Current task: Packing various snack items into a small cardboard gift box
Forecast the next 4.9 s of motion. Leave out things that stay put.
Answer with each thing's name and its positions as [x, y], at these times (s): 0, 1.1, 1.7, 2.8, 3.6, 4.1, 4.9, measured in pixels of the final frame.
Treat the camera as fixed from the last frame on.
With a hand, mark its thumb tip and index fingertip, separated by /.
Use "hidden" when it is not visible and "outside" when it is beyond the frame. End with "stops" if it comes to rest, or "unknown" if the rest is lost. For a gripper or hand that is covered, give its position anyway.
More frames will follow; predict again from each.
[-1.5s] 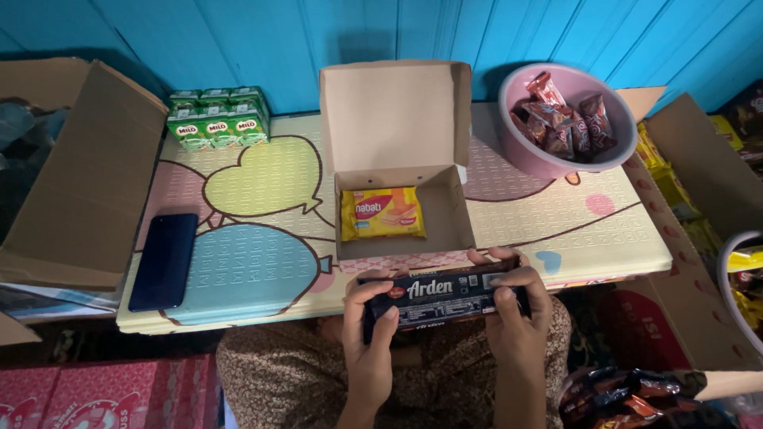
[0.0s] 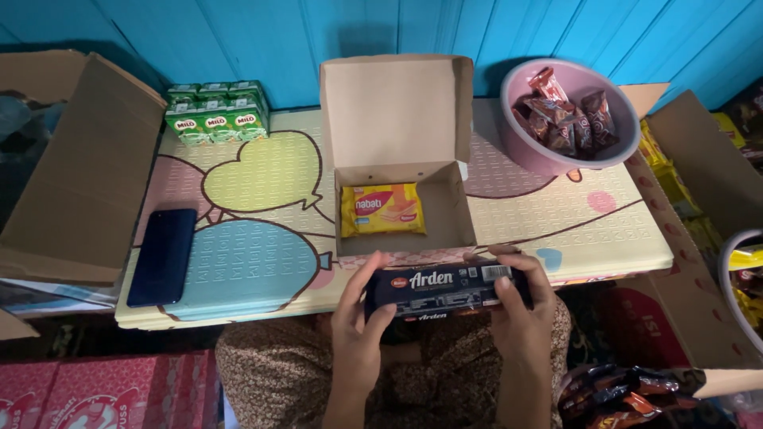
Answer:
navy and brown Arden cookie pack: [446, 290] [449, 286] [445, 285] [450, 284] [418, 316] [442, 349] [442, 348]
left hand: [396, 312]/[379, 259] [400, 304]/[388, 259] [404, 317]/[364, 251] [373, 297]/[380, 274] [369, 297]/[372, 288] [416, 301]/[423, 300] [413, 300]/[421, 295]
right hand: [498, 281]/[501, 262] [498, 273]/[503, 256] [478, 282]/[498, 250] [489, 282]/[511, 249] [429, 327]/[421, 305] [455, 289]/[451, 296] [456, 287]/[448, 292]

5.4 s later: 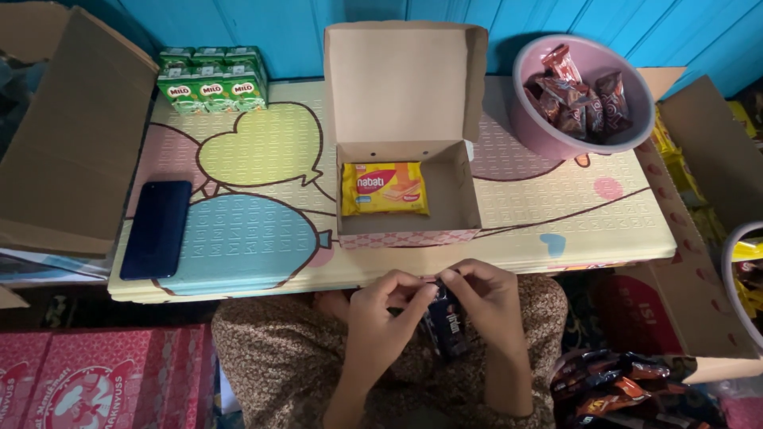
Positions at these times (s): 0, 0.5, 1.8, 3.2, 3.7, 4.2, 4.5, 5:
navy and brown Arden cookie pack: [446, 319] [429, 293] [419, 326] [424, 299] [435, 301] [430, 287] [419, 269] [390, 265]
left hand: [431, 295]/[426, 290] [376, 276]/[375, 276] [418, 282]/[420, 283] [413, 285]/[422, 278] [423, 306]/[391, 290] [394, 299]/[413, 283] [411, 308]/[411, 277] [417, 302]/[395, 261]
right hand: [448, 276]/[443, 279] [435, 308]/[433, 279] [448, 275]/[449, 283] [451, 283]/[441, 280] [512, 303]/[506, 300] [474, 373]/[471, 367] [461, 367]/[456, 367] [455, 294]/[456, 249]

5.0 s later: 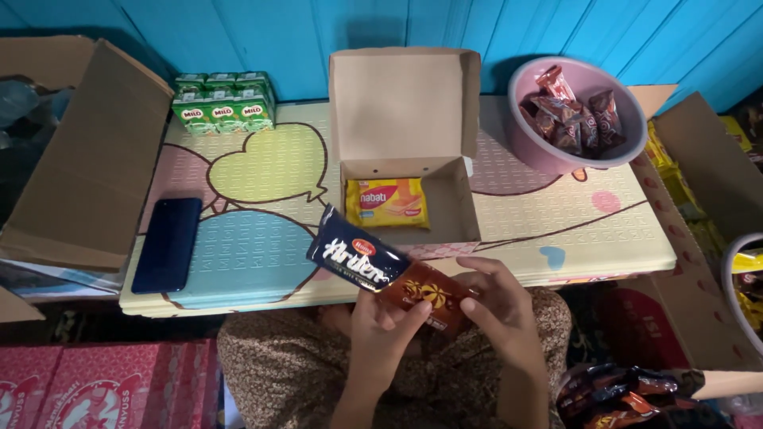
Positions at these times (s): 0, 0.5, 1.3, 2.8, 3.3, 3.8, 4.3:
navy and brown Arden cookie pack: [396, 276] [414, 290] [429, 285] [439, 284] [438, 283] [430, 278] [425, 271]
left hand: [423, 312]/[401, 273] [400, 297]/[380, 271] [381, 295]/[379, 281] [371, 286]/[395, 297] [366, 286]/[392, 291] [363, 285]/[386, 282] [368, 279]/[348, 244]
right hand: [459, 304]/[459, 260] [487, 281]/[484, 255] [508, 268]/[498, 246] [525, 261]/[497, 250] [529, 265]/[497, 244] [493, 277]/[504, 248] [485, 272]/[491, 254]

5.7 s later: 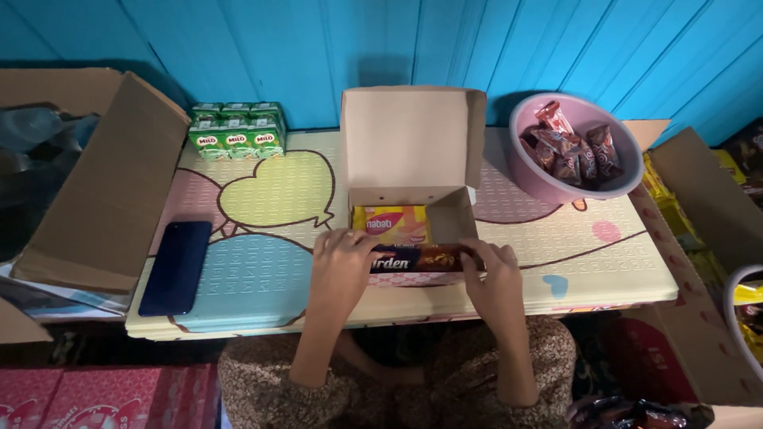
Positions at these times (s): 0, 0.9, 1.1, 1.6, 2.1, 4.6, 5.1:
left hand: [382, 253]/[377, 243] [368, 254]/[359, 253] [372, 250]/[365, 247] stops
right hand: [464, 257]/[461, 243] [444, 261]/[451, 254] stops

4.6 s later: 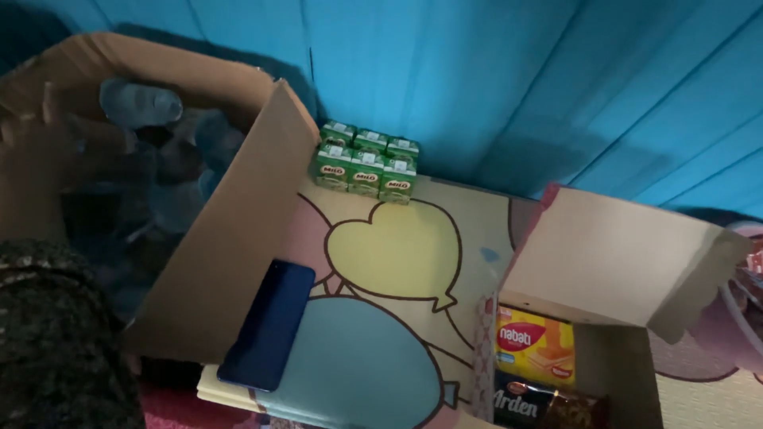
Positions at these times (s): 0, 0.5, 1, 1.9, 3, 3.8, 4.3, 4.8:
sealed plastic water cup with blue lid: hidden hidden [45, 216] outside outside outside outside outside

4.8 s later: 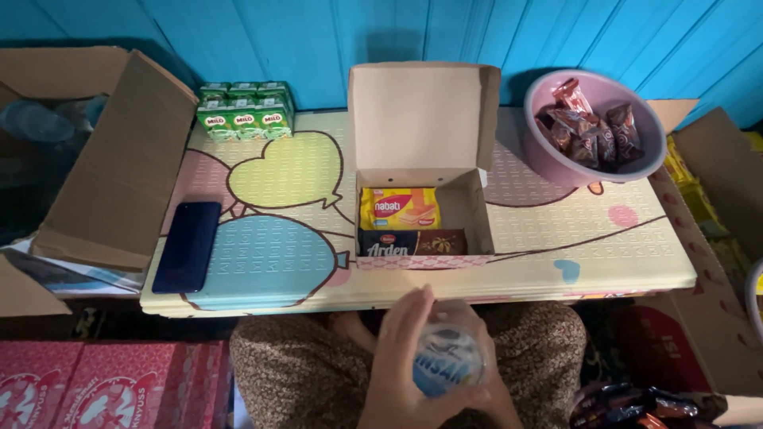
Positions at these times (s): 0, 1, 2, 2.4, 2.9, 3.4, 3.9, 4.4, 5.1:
sealed plastic water cup with blue lid: [448, 357] [436, 368] [450, 361] [457, 360] [449, 361] [428, 363] [432, 372] [437, 369] [457, 361]
left hand: [487, 392]/[431, 294] [444, 349]/[439, 329] [470, 386]/[446, 307] [473, 377]/[454, 311] [433, 344]/[443, 312] [468, 381]/[434, 337] [443, 354]/[430, 338] [424, 337]/[428, 325] [438, 373]/[445, 321]
right hand: [432, 332]/[445, 302] [416, 377]/[424, 320] [429, 375]/[437, 318] [429, 368]/[445, 316] [427, 370]/[441, 316] [436, 372]/[420, 324] [415, 381]/[417, 330] [418, 381]/[418, 331] [440, 362]/[441, 324]

